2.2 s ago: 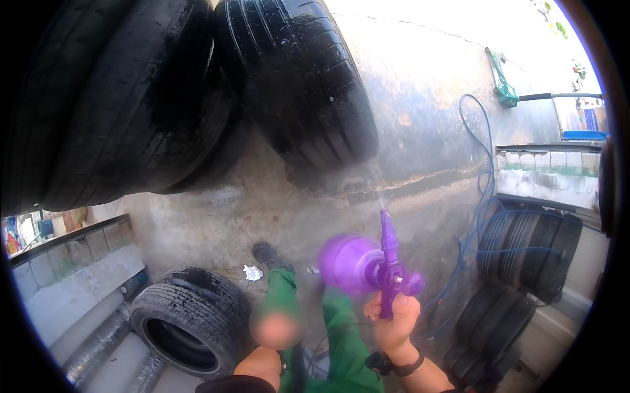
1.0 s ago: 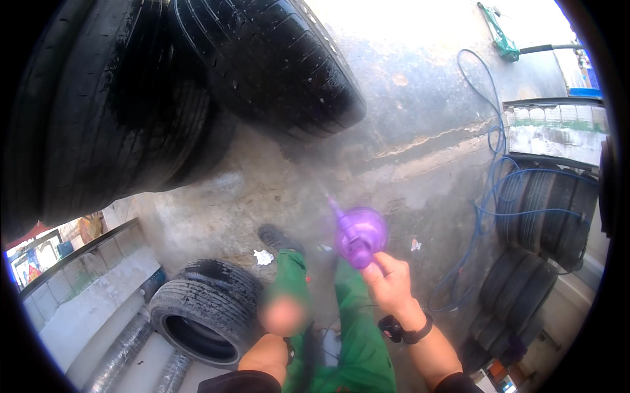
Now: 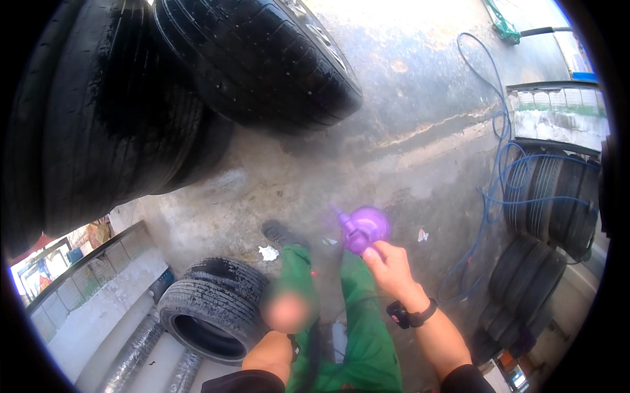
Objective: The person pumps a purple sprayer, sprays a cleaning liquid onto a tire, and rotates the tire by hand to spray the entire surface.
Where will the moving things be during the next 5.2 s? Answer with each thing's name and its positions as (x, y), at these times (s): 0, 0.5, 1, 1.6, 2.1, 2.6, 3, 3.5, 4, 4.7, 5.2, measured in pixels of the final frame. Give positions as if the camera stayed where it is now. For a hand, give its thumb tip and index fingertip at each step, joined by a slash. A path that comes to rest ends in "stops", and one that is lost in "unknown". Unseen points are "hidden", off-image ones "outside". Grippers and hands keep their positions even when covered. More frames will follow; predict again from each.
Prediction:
purple pump sprayer: (364, 230) (389, 213) (370, 215) (367, 218) (383, 204) (413, 165) (390, 176) (403, 190) (401, 169) (404, 176) (404, 176)
black tire on alloy rim: (260, 57) (260, 57) (260, 57) (260, 57) (260, 57) (260, 57) (260, 57) (260, 57) (260, 57) (260, 57) (253, 37)
left hand: (298, 299)/(295, 297) (295, 298)/(291, 296) (290, 299)/(286, 296) (293, 299)/(287, 302) (290, 299)/(284, 300) (289, 300)/(285, 299) (290, 297)/(286, 296) (298, 296)/(292, 298) (295, 295)/(290, 295) (301, 286)/(297, 286) (302, 282)/(298, 279)
right hand: (367, 248)/(371, 258) (400, 226)/(392, 238) (362, 227)/(368, 235) (366, 235)/(371, 245) (389, 208)/(388, 216) (422, 171)/(415, 184) (412, 199)/(409, 205) (408, 182)/(404, 198) (408, 177)/(402, 182) (377, 90)/(381, 89) outside/(270, 10)

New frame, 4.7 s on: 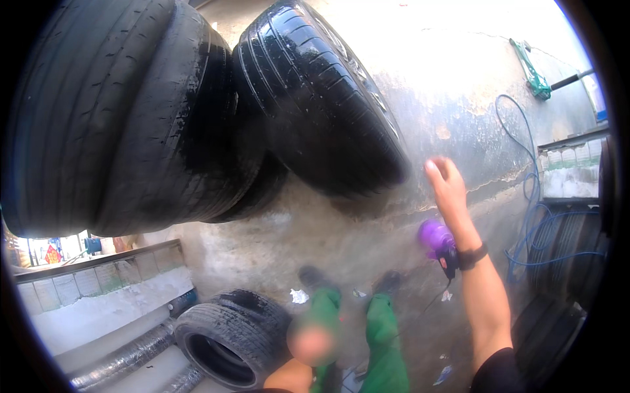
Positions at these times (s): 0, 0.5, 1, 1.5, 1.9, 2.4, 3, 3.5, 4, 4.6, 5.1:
black tire on alloy rim: (321, 102) (323, 98) (319, 101) (328, 116) (321, 130) (337, 145) (331, 186) (312, 209) (294, 225) (270, 250) (266, 257)
left hand: (325, 330)/(321, 329) (327, 326)/(323, 324) (327, 307)/(321, 302) (327, 304)/(321, 300) (325, 305)/(319, 303) (328, 305)/(322, 302) (305, 324)/(297, 319) (271, 320)/(237, 301) (250, 330)/(209, 310) (242, 341)/(207, 314) (216, 347)/(188, 322)
right hand: (426, 166)/(428, 164) (314, 71)/(344, 82) (312, 106)/(363, 100) (291, 196)/(334, 185) (331, 62)/(338, 30) (362, 120)/(361, 79) (328, 291)/(306, 261) (361, 280)/(361, 244) (319, 289)/(308, 253) (333, 334)/(316, 316) (408, 314)/(410, 296)

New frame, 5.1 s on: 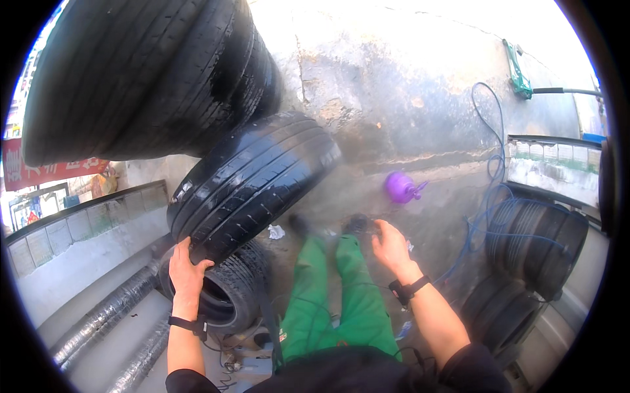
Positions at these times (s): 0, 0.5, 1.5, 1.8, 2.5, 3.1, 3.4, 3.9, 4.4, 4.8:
purple pump sprayer: (402, 188) (402, 188) (398, 190) (399, 189) (394, 178) (363, 134) (371, 127) (393, 120) (398, 128) (396, 141)
black tire on alloy rim: (254, 187) (240, 199) (246, 201) (243, 203) (238, 196) (241, 205) (242, 204) (247, 204) stops
left hand: (210, 264)/(187, 239) (225, 271)/(189, 245) (208, 283)/(174, 254) (208, 287)/(174, 256) (215, 272)/(179, 244) (224, 276)/(187, 249) (222, 277)/(185, 250) (217, 281)/(183, 252) (212, 285)/(180, 256) (210, 286)/(178, 257)
right hand: (374, 236)/(376, 221) (302, 236)/(304, 207) (402, 207)/(406, 210) (402, 200)/(399, 202) (415, 201)/(421, 191) (386, 149)/(396, 143) (394, 135)/(402, 131) (411, 120)/(419, 124) (417, 139)/(422, 135) (420, 159)/(424, 150)

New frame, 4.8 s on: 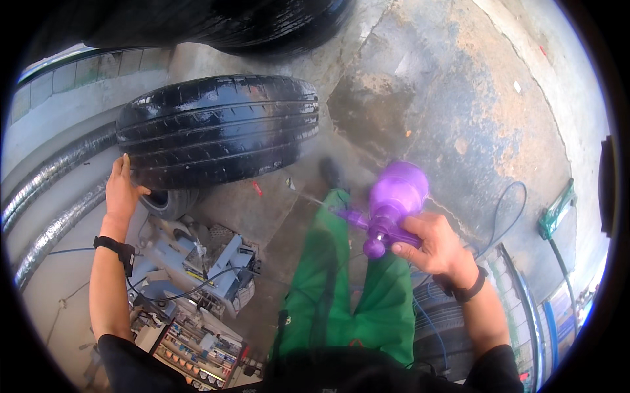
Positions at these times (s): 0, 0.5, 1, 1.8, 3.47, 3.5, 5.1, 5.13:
purple pump sprayer: (394, 203) (421, 178) (412, 153) (414, 166) (413, 141) (415, 142) (462, 246) (462, 249)
black tire on alloy rim: (219, 131) (219, 132) (219, 131) (217, 132) (219, 143) (219, 143) (323, 145) (328, 145)
left hand: (142, 192)/(126, 154) (140, 193)/(124, 154) (140, 192)/(124, 154) (138, 194)/(123, 155) (152, 202)/(133, 166) (153, 203)/(133, 166) (241, 189)/(238, 104) (240, 185)/(233, 100)
right hand: (394, 246)/(410, 236) (415, 196)/(426, 198) (406, 177)/(414, 176) (416, 186)/(421, 188) (419, 153)/(421, 159) (423, 155)/(423, 159) (463, 267)/(460, 266) (463, 270)/(459, 270)

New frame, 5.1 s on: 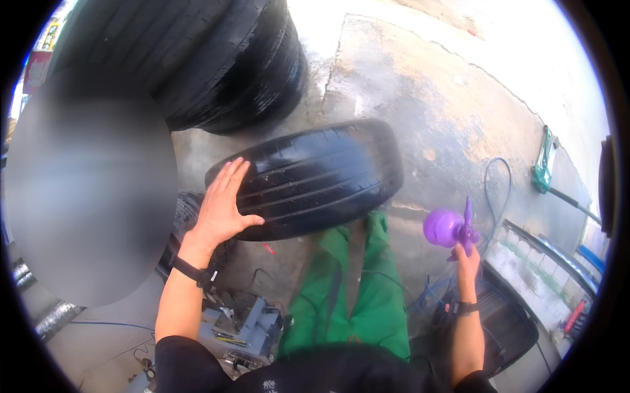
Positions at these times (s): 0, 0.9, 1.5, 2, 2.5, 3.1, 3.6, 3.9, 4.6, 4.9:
purple pump sprayer: (451, 228) (462, 270) (462, 271) (457, 265) (469, 225) (480, 206) (481, 208) (478, 212) (467, 223) (467, 222)
black tire on alloy rim: (307, 179) (433, 157) (445, 153) (413, 145) (408, 150) stops
left hand: (256, 221)/(241, 164) (401, 153)/(391, 104) (422, 148)/(421, 104) (364, 163)/(366, 109) (352, 178)/(357, 119) (348, 186)/(353, 127) (353, 191)/(344, 129) (352, 189)/(345, 128) (346, 183)/(352, 125) (344, 183)/(351, 125)
right hand: (459, 244)/(457, 246) (464, 283)/(461, 285) (460, 287)/(457, 286) (456, 276)/(454, 276) (467, 241)/(468, 239) (485, 224)/(477, 229) (487, 225)/(479, 230) (482, 229)/(475, 235) (471, 238)/(463, 245) (471, 237)/(462, 243)

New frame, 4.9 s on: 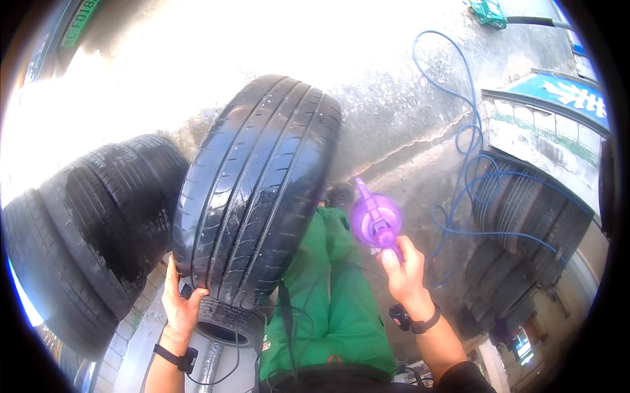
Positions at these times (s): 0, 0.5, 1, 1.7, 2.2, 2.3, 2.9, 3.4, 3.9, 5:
purple pump sprayer: (376, 220) (379, 222) (381, 224) (363, 198) (399, 145) (401, 135) (387, 172) (428, 129) (450, 69) outside
black tire on alloy rim: (256, 190) (258, 191) (261, 187) (277, 166) (282, 143) (278, 138) (300, 116) (307, 104) (312, 81) (336, 34)
left hand: (207, 292)/(171, 256) (210, 286)/(171, 250) (216, 263)/(173, 223) (239, 203)/(196, 146) (226, 226)/(199, 176) (226, 221)/(199, 171) (248, 189)/(214, 135) (245, 206)/(215, 154) (252, 186)/(232, 135) (294, 19)/(250, 31)
right hand: (383, 251)/(387, 247) (391, 247)/(392, 247) (388, 244)/(394, 240) (323, 222)/(340, 218) (372, 141)/(372, 138) (376, 128)/(376, 129) (346, 183)/(359, 176) (403, 121)/(394, 130) (431, 42)/(423, 64) outside

